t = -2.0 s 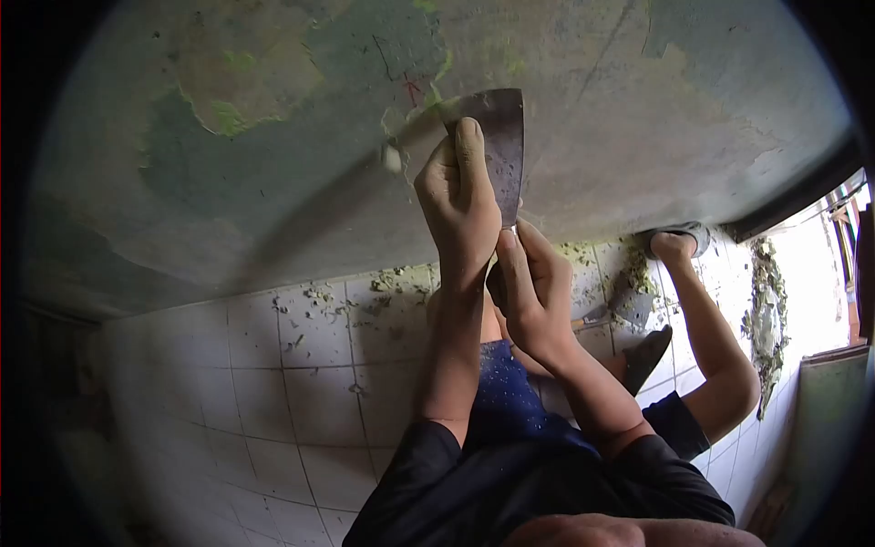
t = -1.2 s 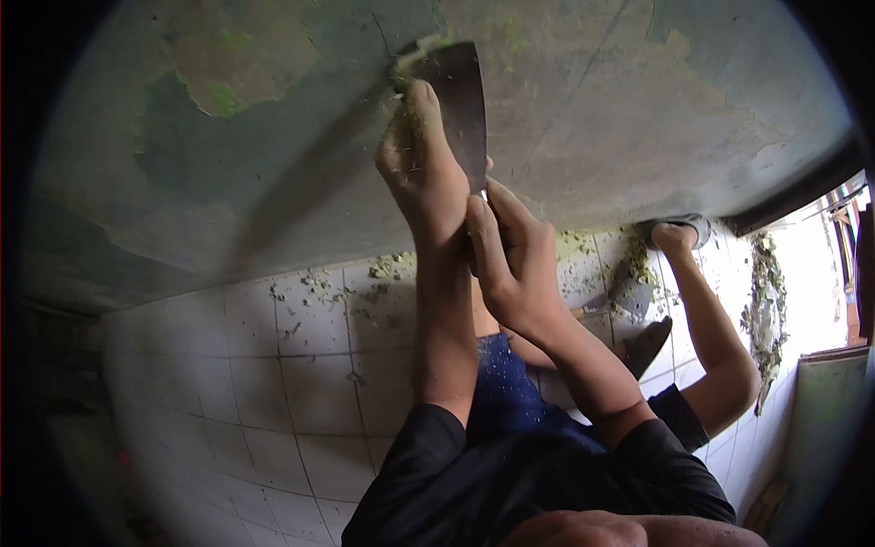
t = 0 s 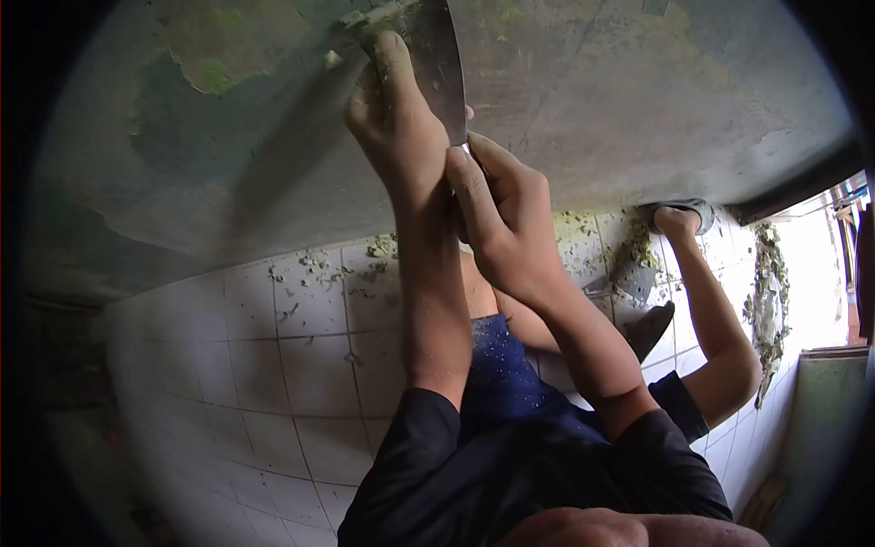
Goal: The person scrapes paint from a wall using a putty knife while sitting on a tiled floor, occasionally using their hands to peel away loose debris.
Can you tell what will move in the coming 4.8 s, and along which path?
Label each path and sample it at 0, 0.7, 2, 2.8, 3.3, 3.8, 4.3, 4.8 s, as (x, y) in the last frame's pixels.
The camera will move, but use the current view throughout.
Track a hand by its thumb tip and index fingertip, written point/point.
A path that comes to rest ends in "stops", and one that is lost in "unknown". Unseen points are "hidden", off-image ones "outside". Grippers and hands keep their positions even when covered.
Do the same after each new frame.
wide metal putty knife: (448, 100) (491, 96) (500, 78) (513, 68) (513, 66) (505, 54) (504, 33) (497, 10)
left hand: (389, 45)/(429, 97) (427, 26)/(456, 84) (418, 3)/(457, 52) outside/(471, 50) outside/(475, 54) outside/(469, 26) outside outside/(450, 5)
right hand: (455, 163)/(449, 171) (497, 153)/(488, 186) (505, 132)/(497, 177) (514, 123)/(506, 168) (517, 131)/(507, 161) (506, 117)/(496, 145) (508, 106)/(497, 134) (496, 61)/(494, 101)

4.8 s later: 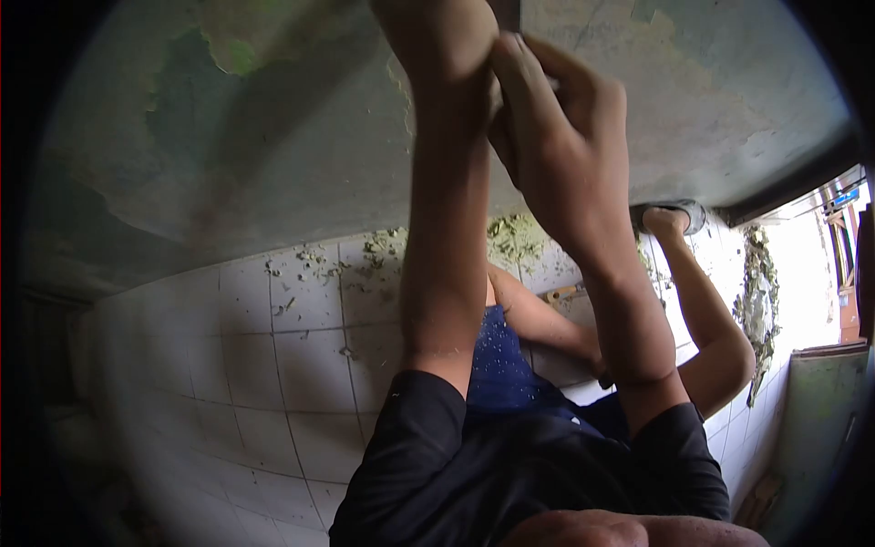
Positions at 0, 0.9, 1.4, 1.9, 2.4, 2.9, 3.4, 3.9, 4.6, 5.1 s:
wide metal putty knife: (507, 15) (468, 128) (447, 95) (448, 81) (461, 62) (483, 73) (467, 34) (478, 148) (451, 133) (454, 133)
left hand: outside/(465, 9) (415, 56)/(437, 106) (391, 42)/(420, 89) (382, 21)/(422, 60) (389, 4)/(426, 50) (412, 6)/(431, 42) outside/(407, 22) (432, 105)/(457, 136) (406, 81)/(425, 120) (408, 76)/(427, 117)
right hand: (508, 55)/(503, 90) (469, 170)/(466, 177) (454, 150)/(449, 172) (457, 130)/(451, 164) (468, 106)/(461, 147) (491, 116)/(488, 158) (482, 75)/(474, 118) (481, 193)/(469, 196) (454, 182)/(443, 193) (457, 183)/(447, 172)

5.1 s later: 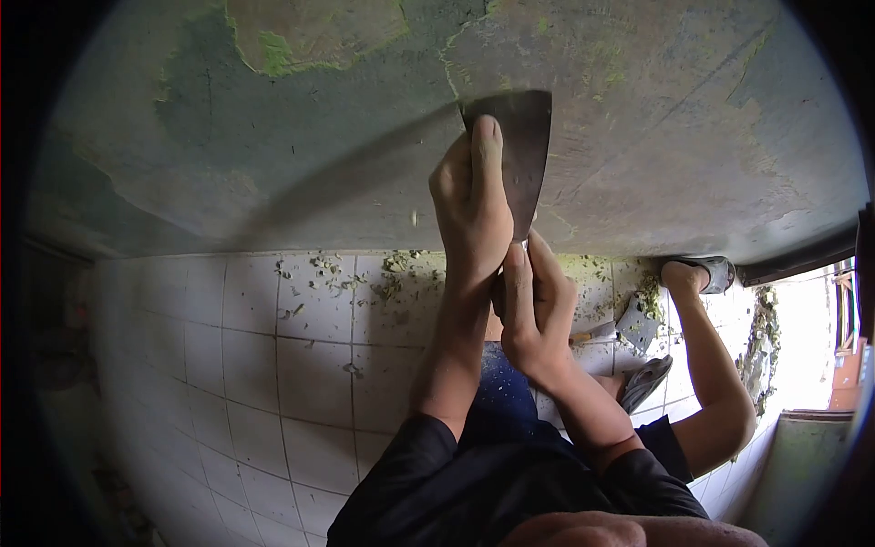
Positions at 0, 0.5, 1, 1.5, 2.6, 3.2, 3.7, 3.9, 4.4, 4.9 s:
wide metal putty knife: (522, 196) (514, 197) (490, 161) (492, 180) (466, 162) (529, 164) (548, 128) (557, 105) (530, 158) (468, 158)
left hand: (484, 119)/(496, 172) (474, 125)/(486, 176) (444, 81)/(469, 140) (437, 107)/(459, 164) (411, 71)/(437, 133) (459, 57)/(494, 124) (489, 42)/(509, 102) outside/(498, 59) (461, 69)/(490, 127) (421, 80)/(447, 131)
right hand: (515, 251)/(502, 231) (510, 249)/(502, 225) (492, 222)/(480, 219) (494, 234)/(473, 248) (462, 220)/(438, 239) (525, 212)/(505, 249) (551, 201)/(525, 244) (554, 170)/(527, 219) (534, 224)/(513, 259) (454, 225)/(431, 231)

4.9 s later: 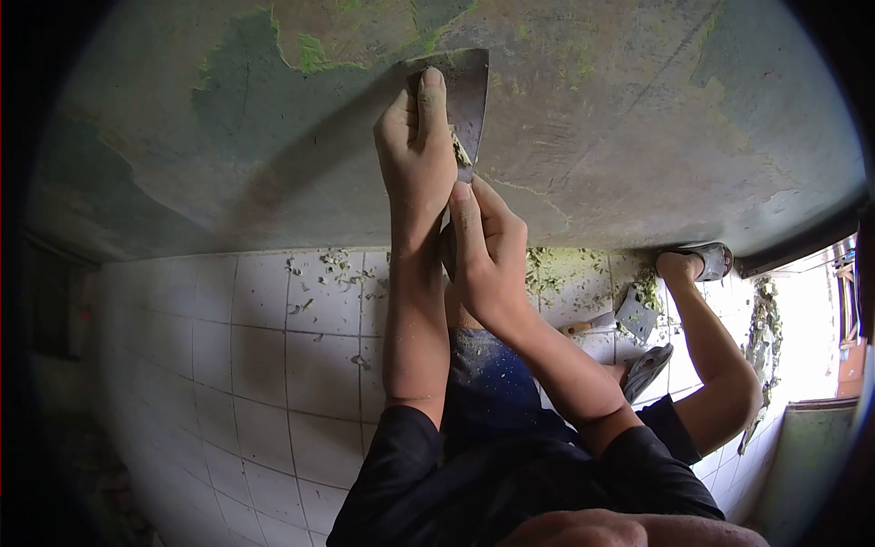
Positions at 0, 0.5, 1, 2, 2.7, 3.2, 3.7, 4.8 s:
wide metal putty knife: (468, 137) (454, 114) (479, 94) (522, 87) (550, 88) (530, 82) (527, 81) (502, 85)
left hand: (429, 75)/(450, 117) (409, 45)/(428, 88) (430, 30)/(454, 77) (463, 22)/(489, 65) (490, 18)/(510, 69) (470, 25)/(483, 75) (463, 26)/(486, 72) (438, 27)/(473, 76)
right hand: (457, 190)/(438, 200) (448, 164)/(432, 186) (469, 160)/(447, 173) (524, 142)/(505, 180) (560, 141)/(537, 184) (536, 147)/(518, 187) (536, 137)/(521, 170) (508, 153)/(498, 184)

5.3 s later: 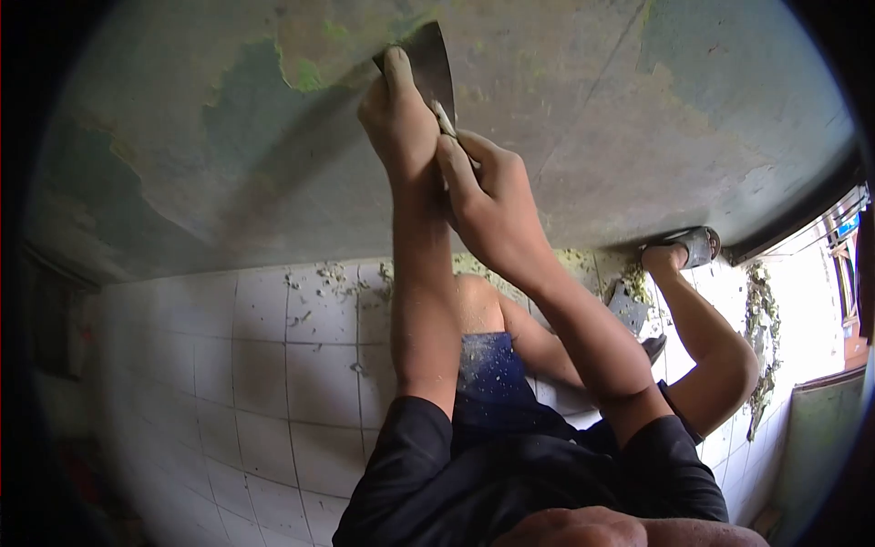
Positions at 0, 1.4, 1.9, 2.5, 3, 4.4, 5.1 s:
wide metal putty knife: (440, 94) (437, 44) (611, 216) (600, 241) (617, 257) (575, 253) (573, 241)
left hand: (391, 53)/(419, 92) (369, 7)/(414, 50) (606, 204)/(592, 222) (602, 247)/(606, 261) (617, 266)/(615, 284) (613, 265)/(597, 260) (608, 256)/(594, 254)
right hand: (444, 141)/(445, 173) (453, 99)/(452, 131) (606, 246)/(586, 242) (612, 262)/(598, 266) (618, 257)/(607, 276) (571, 249)/(563, 244) (567, 248)/(563, 242)

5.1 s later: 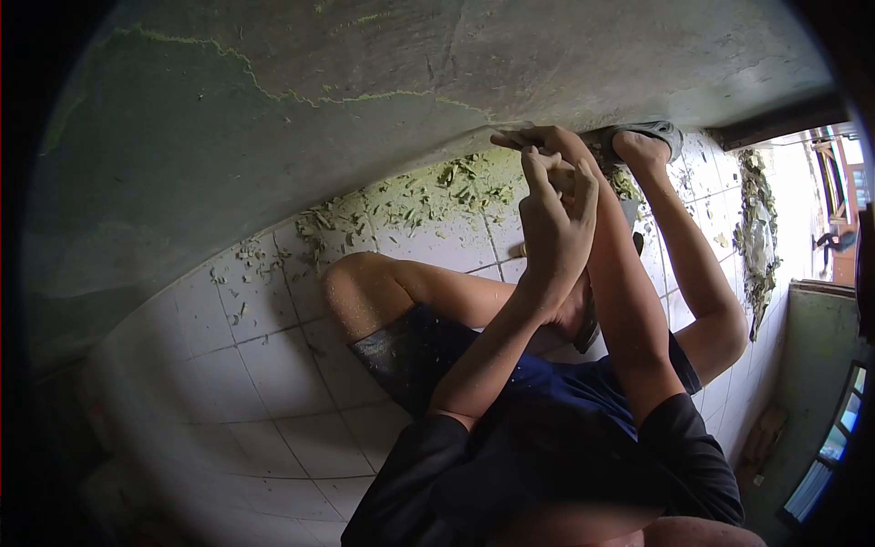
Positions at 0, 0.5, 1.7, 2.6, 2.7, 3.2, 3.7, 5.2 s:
wide metal putty knife: (530, 146) (539, 146) (532, 152) (533, 147) (541, 145) (548, 142) (538, 141) (512, 155)
left hand: (592, 173)/(568, 170) (591, 182)/(573, 181) (576, 177)/(561, 183) (584, 188)/(571, 196) (591, 185)/(576, 193) (593, 181)/(580, 191) (590, 185)/(576, 196) (550, 180)/(546, 191)
right hand: (523, 153)/(515, 144) (534, 134)/(527, 129) (516, 148)/(505, 137) (525, 133)/(505, 134) (521, 131)/(506, 127) (530, 119)/(513, 118) (519, 128)/(504, 122) (504, 137)/(493, 137)

